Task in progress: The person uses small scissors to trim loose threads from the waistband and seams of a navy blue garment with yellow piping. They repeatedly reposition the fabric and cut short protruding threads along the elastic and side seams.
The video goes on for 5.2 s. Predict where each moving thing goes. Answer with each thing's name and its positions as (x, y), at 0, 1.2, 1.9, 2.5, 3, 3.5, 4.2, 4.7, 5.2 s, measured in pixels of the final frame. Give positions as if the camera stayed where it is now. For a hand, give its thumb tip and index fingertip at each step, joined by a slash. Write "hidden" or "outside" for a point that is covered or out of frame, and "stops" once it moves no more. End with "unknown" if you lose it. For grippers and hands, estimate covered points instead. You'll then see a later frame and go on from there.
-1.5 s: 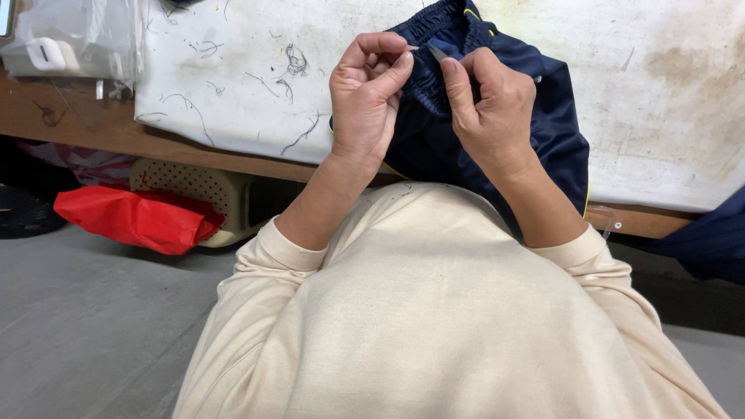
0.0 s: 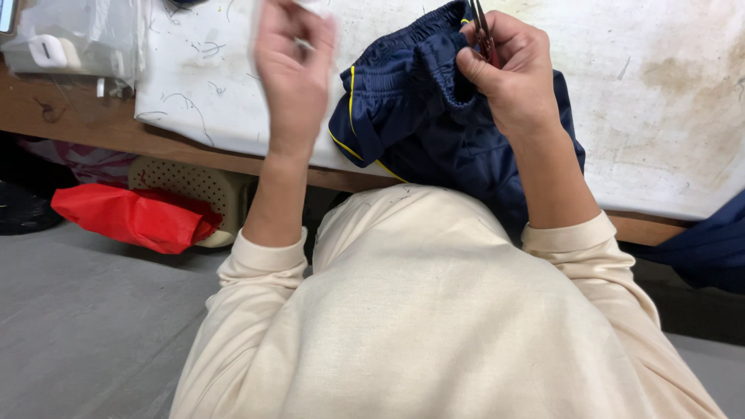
navy blue garment with yellow piping: (454, 111) (464, 118) (460, 118) (460, 120) (449, 116) (469, 121) (489, 90) (505, 66) (447, 107)
small red-handled thread snips: (484, 35) (476, 74) (489, 62) (500, 70) (518, 37) (504, 85) (603, 85) (698, 85) (472, 85)
left hand: (363, 21)/outside (449, 84)/(441, 20) (449, 81)/(430, 15) (450, 87)/(419, 12) (447, 82)/(407, 10) (418, 67)/(411, 13) unknown
right hand: (454, 55)/(462, 41) (462, 68)/(484, 76) (477, 57)/(492, 70) (456, 76)/(487, 56) (487, 38)/(506, 43) (474, 106)/(484, 76) unknown

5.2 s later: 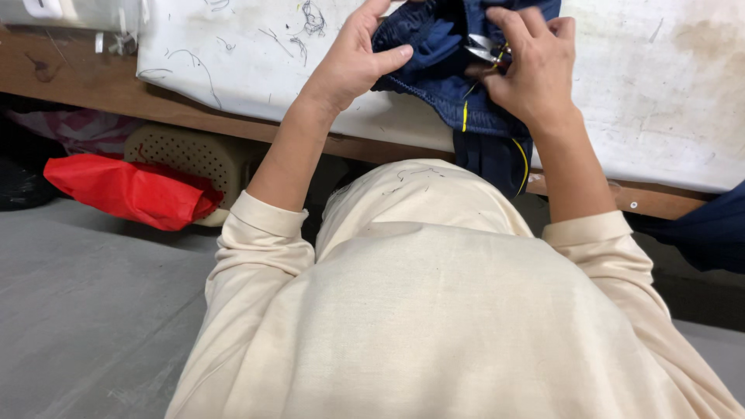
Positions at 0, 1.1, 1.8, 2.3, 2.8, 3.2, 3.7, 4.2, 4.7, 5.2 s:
navy blue garment with yellow piping: (466, 76) (494, 73) (489, 73) (496, 76) (492, 68) (494, 70) (502, 58) (498, 62) (492, 63) (485, 66)
small red-handled thread snips: (491, 54) (606, 36) outside outside (505, 63) (507, 67) (508, 72) (512, 60) (526, 51) (532, 70)
left hand: (410, 54)/outside (441, 65)/(434, 81) (446, 41)/(467, 12) (464, 58)/(477, 32) (465, 46)/(465, 57) (464, 56)/(462, 72) (473, 49)/(471, 39) (479, 63)/(478, 42) (470, 73)/(484, 34) (481, 69)/(489, 39)
right hand: (496, 65)/(502, 26) (568, 35)/(576, 7) (514, 6)/(537, 10) (505, 10)/(507, 21) (479, 47)/(491, 26) outside (505, 69)/(510, 86) (507, 58)/(514, 74) (530, 49)/(530, 66) (506, 55)/(523, 60)

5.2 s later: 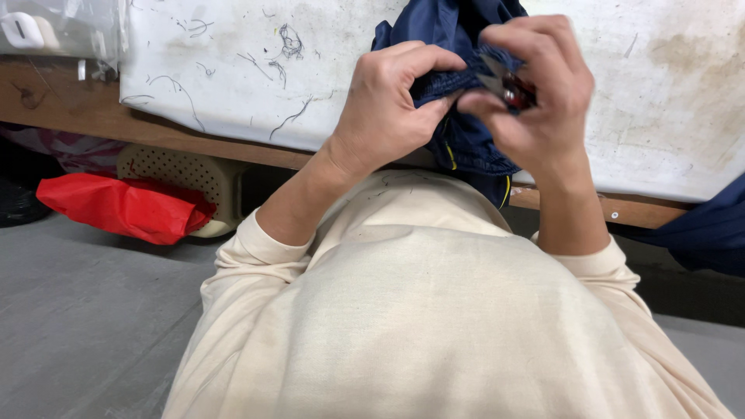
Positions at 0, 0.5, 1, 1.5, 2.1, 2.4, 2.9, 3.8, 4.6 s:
navy blue garment with yellow piping: (460, 87) (466, 86) (468, 87) (470, 83) (470, 81) (469, 82) (471, 78) (490, 67) (487, 78)
small red-handled thread snips: (508, 88) (513, 53) (498, 62) (508, 65) (498, 81) (497, 84) (508, 82) hidden outside
left hand: (456, 89)/(462, 62) (442, 75)/(446, 63) (464, 89)/(460, 40) (465, 77)/(460, 70) (470, 85)/(465, 79) (468, 88)/(466, 81) (471, 86)/(468, 81) (399, 80)/(412, 60) (439, 67)/(440, 24)
right hand: (481, 75)/(499, 77) (482, 65)/(485, 66) (460, 62)/(474, 72) (497, 71)/(508, 77) (475, 89)/(505, 97) (473, 93)/(503, 92) (481, 87)/(509, 91) outside outside/(581, 23)

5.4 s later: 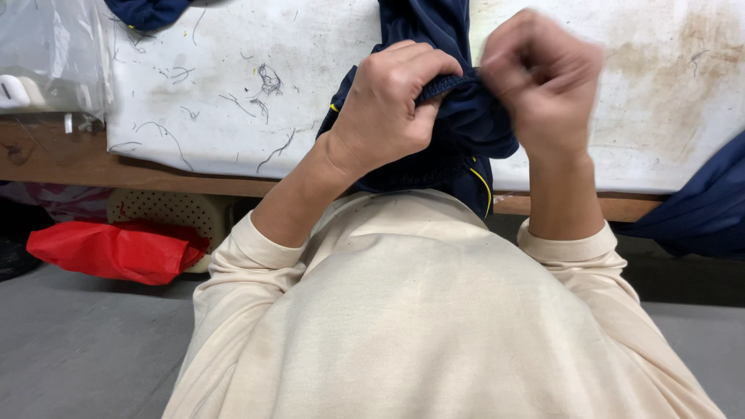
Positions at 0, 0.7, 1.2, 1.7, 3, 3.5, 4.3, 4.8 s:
navy blue garment with yellow piping: (442, 111) (433, 110) (434, 109) (434, 108) (438, 106) (437, 94) (461, 87) (482, 89)
small red-handled thread snips: (528, 30) (510, 49) (519, 38) (526, 48) (491, 104) (547, 6) (664, 4) (616, 0)
left hand: (428, 91)/(452, 78) (424, 47)/(424, 56) (407, 57)/(419, 48) (455, 97)/(472, 78) (434, 87)/(437, 95) (387, 99)/(365, 37) (330, 92)/(346, 113) (455, 86)/(448, 69)
right hand: (487, 45)/(498, 63) (536, 27)/(483, 60) (500, 60)/(488, 57) (499, 63)/(499, 57) (473, 106)/(499, 108) (511, 20)/(506, 21) outside outside

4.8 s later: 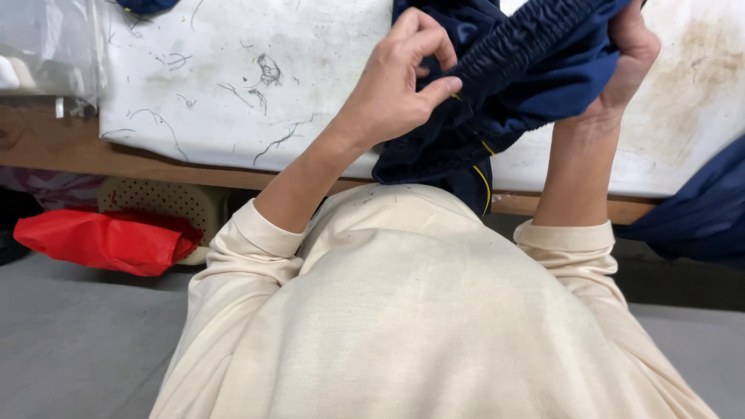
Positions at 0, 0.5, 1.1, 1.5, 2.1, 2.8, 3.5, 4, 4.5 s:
navy blue garment with yellow piping: (483, 87) (457, 90) (447, 93) (456, 89) (447, 95) (446, 86) stops
small red-handled thread snips: (620, 3) outside (484, 70) (677, 62) (498, 5) outside (508, 53) (504, 23) (516, 32)
left hand: (457, 84)/(450, 67) (448, 86)/(457, 42) (445, 66)/(454, 13) (430, 73)/(444, 1) (438, 85)/outside (407, 121)/(410, 71) (448, 84)/outside (450, 92)/(458, 7) (425, 39)/(445, 6)
right hand: outside outside (488, 40)/(478, 55) (673, 94)/(613, 123) (455, 25)/(465, 14) outside/(505, 14) (461, 44)/(487, 38) (485, 49)/(480, 57) (504, 42)/(497, 30)

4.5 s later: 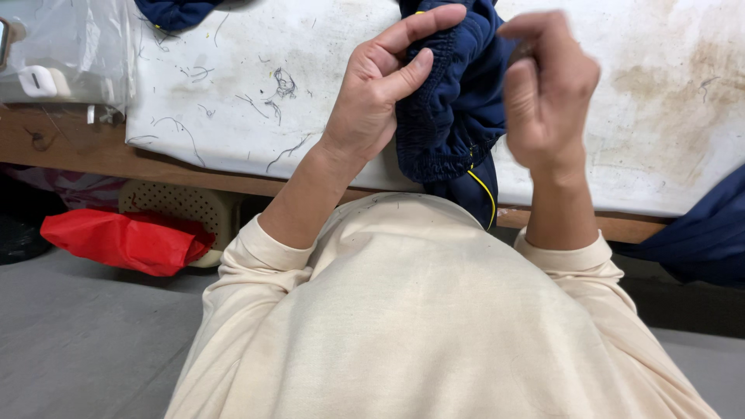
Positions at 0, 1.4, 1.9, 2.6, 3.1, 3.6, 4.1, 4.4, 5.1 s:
small red-handled thread snips: (521, 51) (503, 42) (498, 3) (459, 56) (486, 50) (492, 41) (491, 30) (491, 60) (524, 43)
left hand: (433, 57)/(453, 26) (449, 84)/(463, 40) (444, 69)/(443, 58) (434, 72)/(443, 30) (441, 74)/(454, 39) (419, 46)/outside (429, 82)/(413, 18) (435, 88)/(434, 34) (421, 96)/(430, 37)
right hand: (509, 61)/(503, 49) (474, 54)/(483, 71) (458, 7)/(475, 33) (456, 46)/(471, 69) (459, 46)/(480, 62) (449, 58)/(464, 54) (468, 22)/(478, 18) (448, 70)/(466, 60) (482, 53)/(484, 49)

